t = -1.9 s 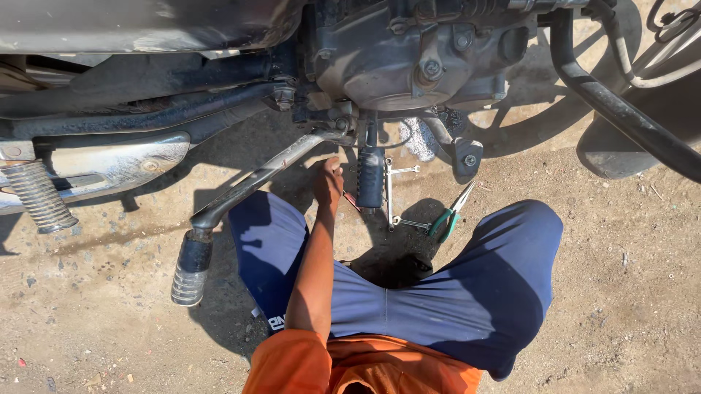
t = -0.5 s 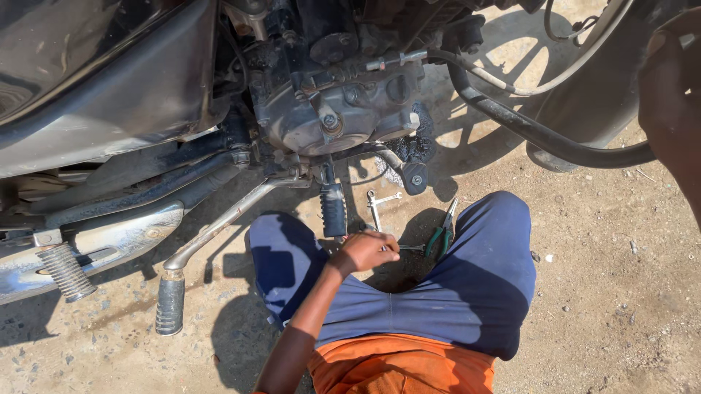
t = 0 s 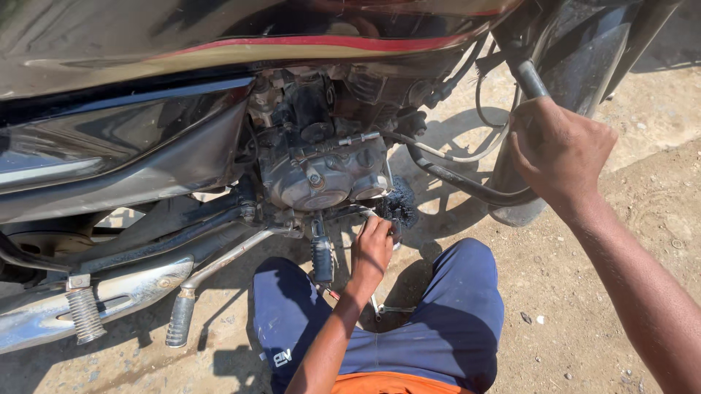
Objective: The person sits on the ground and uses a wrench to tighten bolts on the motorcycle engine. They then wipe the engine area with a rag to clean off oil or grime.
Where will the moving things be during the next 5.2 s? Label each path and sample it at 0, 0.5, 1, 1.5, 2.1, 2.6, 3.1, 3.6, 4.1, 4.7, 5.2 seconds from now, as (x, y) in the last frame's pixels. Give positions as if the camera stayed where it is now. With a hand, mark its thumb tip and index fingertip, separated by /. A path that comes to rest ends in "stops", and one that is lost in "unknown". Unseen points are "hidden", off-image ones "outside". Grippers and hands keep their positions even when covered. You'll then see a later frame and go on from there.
dark metal carburetor float bowl: (392, 230) (333, 131) (353, 151) (345, 145) (361, 145) (363, 144) (373, 142) (386, 139) (391, 147) (400, 144) (398, 141)
left hand: (392, 234)/(392, 227) (328, 127)/(332, 112) (354, 145)/(357, 127) (355, 138)/(353, 128) (364, 141)/(365, 127) (373, 142)/(373, 128) (382, 141)/(378, 126) (393, 138)/(392, 122) (393, 146)/(401, 131) (389, 156)/(406, 126) (405, 134)/(404, 127)
right hand: (518, 121)/(526, 119) (535, 150)/(544, 145) (552, 163)/(562, 155) (554, 163)/(563, 152) (573, 159)/(580, 154) (573, 159)/(579, 152) (582, 163)/(593, 156) (591, 158)/(600, 154) (596, 156)/(606, 151) (597, 153)/(608, 149) (601, 154)/(611, 154)

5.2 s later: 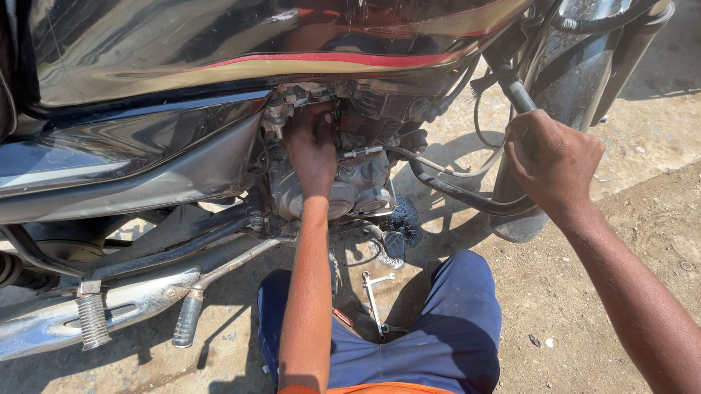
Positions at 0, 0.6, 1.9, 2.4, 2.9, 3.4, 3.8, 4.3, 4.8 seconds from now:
larger open-ended steel wrench: (396, 328) (396, 328) (396, 328) (382, 320) (368, 313) (481, 260) (463, 238) (433, 250) (331, 176)
dark metal carburetor float bowl: (321, 123) (322, 123) hidden hidden hidden (275, 140) (261, 143) (267, 148) (261, 157)
right hand: (511, 135)/(519, 134) (523, 134)/(527, 135) (397, 321)/(402, 322) (384, 323)/(369, 308) (374, 314)/(369, 301) (501, 254)/(508, 254) (483, 245)/(494, 246) (449, 251)/(459, 252) (343, 176)/(353, 177)

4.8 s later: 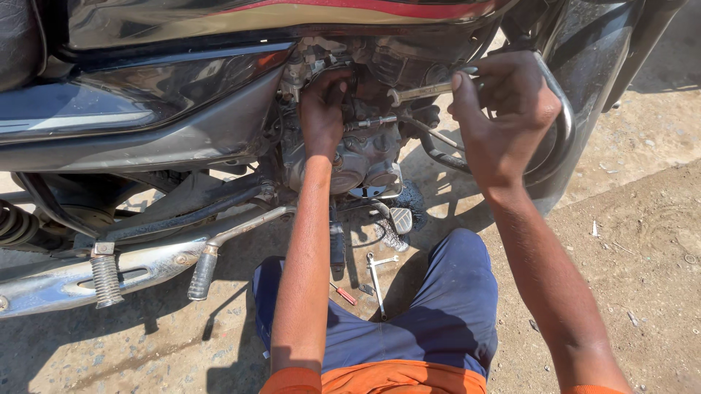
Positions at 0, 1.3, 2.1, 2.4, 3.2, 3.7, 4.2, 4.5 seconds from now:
larger open-ended steel wrench: (432, 89) (344, 115) (377, 83) (377, 88) (367, 82) (363, 80) (356, 95) (365, 115)
right hand: (463, 74)/(476, 75) (341, 153)/(345, 130) (398, 96)/(397, 90) (397, 94)/(395, 89) (382, 78)/(381, 71) (378, 77)/(381, 70) (365, 110)/(365, 103) (373, 131)/(376, 109)

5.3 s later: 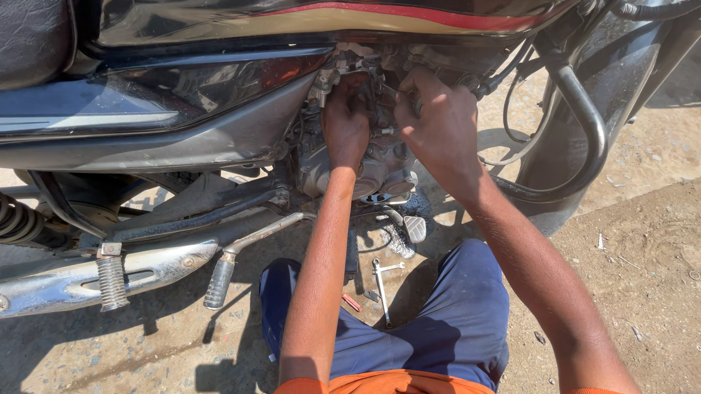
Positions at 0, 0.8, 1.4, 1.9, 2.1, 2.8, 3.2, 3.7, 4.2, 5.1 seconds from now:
larger open-ended steel wrench: (394, 94) (385, 113) (392, 120) (397, 84) (388, 83) (377, 108) (403, 91) (384, 82) (379, 79) (372, 81)
right hand: (402, 98)/(403, 91) (394, 137)/(407, 124) (397, 149)/(404, 125) (415, 75)/(407, 71) (398, 96)/(399, 82) (371, 144)/(386, 150) (423, 101)/(420, 83) (393, 90)/(394, 75) (387, 84)/(390, 79) (380, 94)/(393, 108)

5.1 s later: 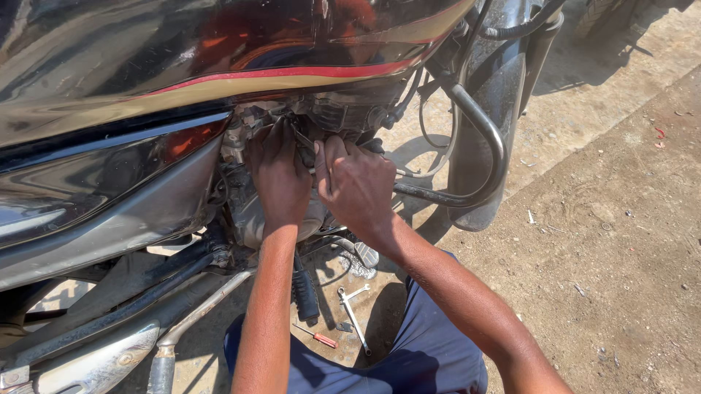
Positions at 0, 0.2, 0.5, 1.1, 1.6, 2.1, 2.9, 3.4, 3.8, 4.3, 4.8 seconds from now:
larger open-ended steel wrench: (306, 141) (304, 145) (302, 151) (302, 151) (306, 151) (334, 207) (372, 315) (335, 361) stops
small open-ended steel wrench: (356, 292) (356, 292) (356, 292) (356, 292) (356, 292) (356, 292) (356, 292) (351, 288) (335, 303) (299, 161) (288, 160)
dark metal carburetor float bowl: hidden hidden hidden hidden hidden (281, 152) hidden hidden (275, 153) (266, 160) (262, 163)
left hand: (302, 148)/(288, 122) (303, 149)/(287, 124) (286, 153)/(286, 124) (289, 153)/(287, 125) (285, 157)/(285, 126) (281, 157)/(280, 132) unknown
right hand: (317, 149)/(333, 160) (315, 158)/(331, 170) (313, 172)/(327, 184) (317, 170)/(328, 185) (320, 159)/(338, 174) (378, 203)/(392, 223) (382, 316)/(393, 313) (356, 295)/(349, 288) (350, 310)/(346, 305) (314, 160)/(319, 163) (303, 154)/(309, 154)

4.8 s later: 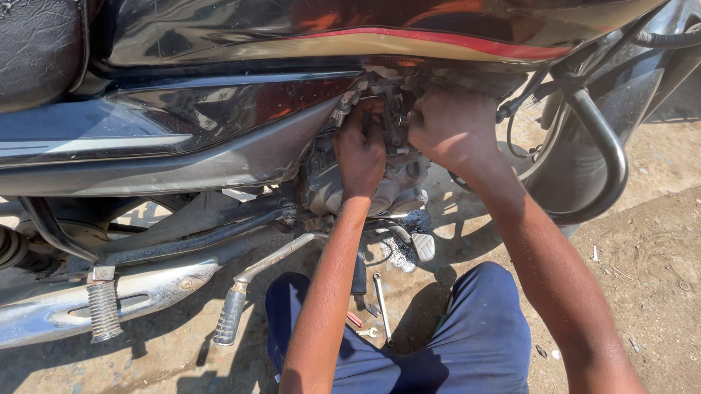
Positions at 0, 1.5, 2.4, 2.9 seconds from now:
small open-ended steel wrench: (407, 118) (396, 95) (394, 83) (394, 83)
left hand: (372, 120)/(379, 104) (365, 124)/(374, 104) (367, 109)/(376, 95) (369, 100)/(378, 89)
right hand: (416, 116)/(420, 119) (410, 88)/(414, 82) (407, 88)/(422, 100) (410, 85)/(422, 86)

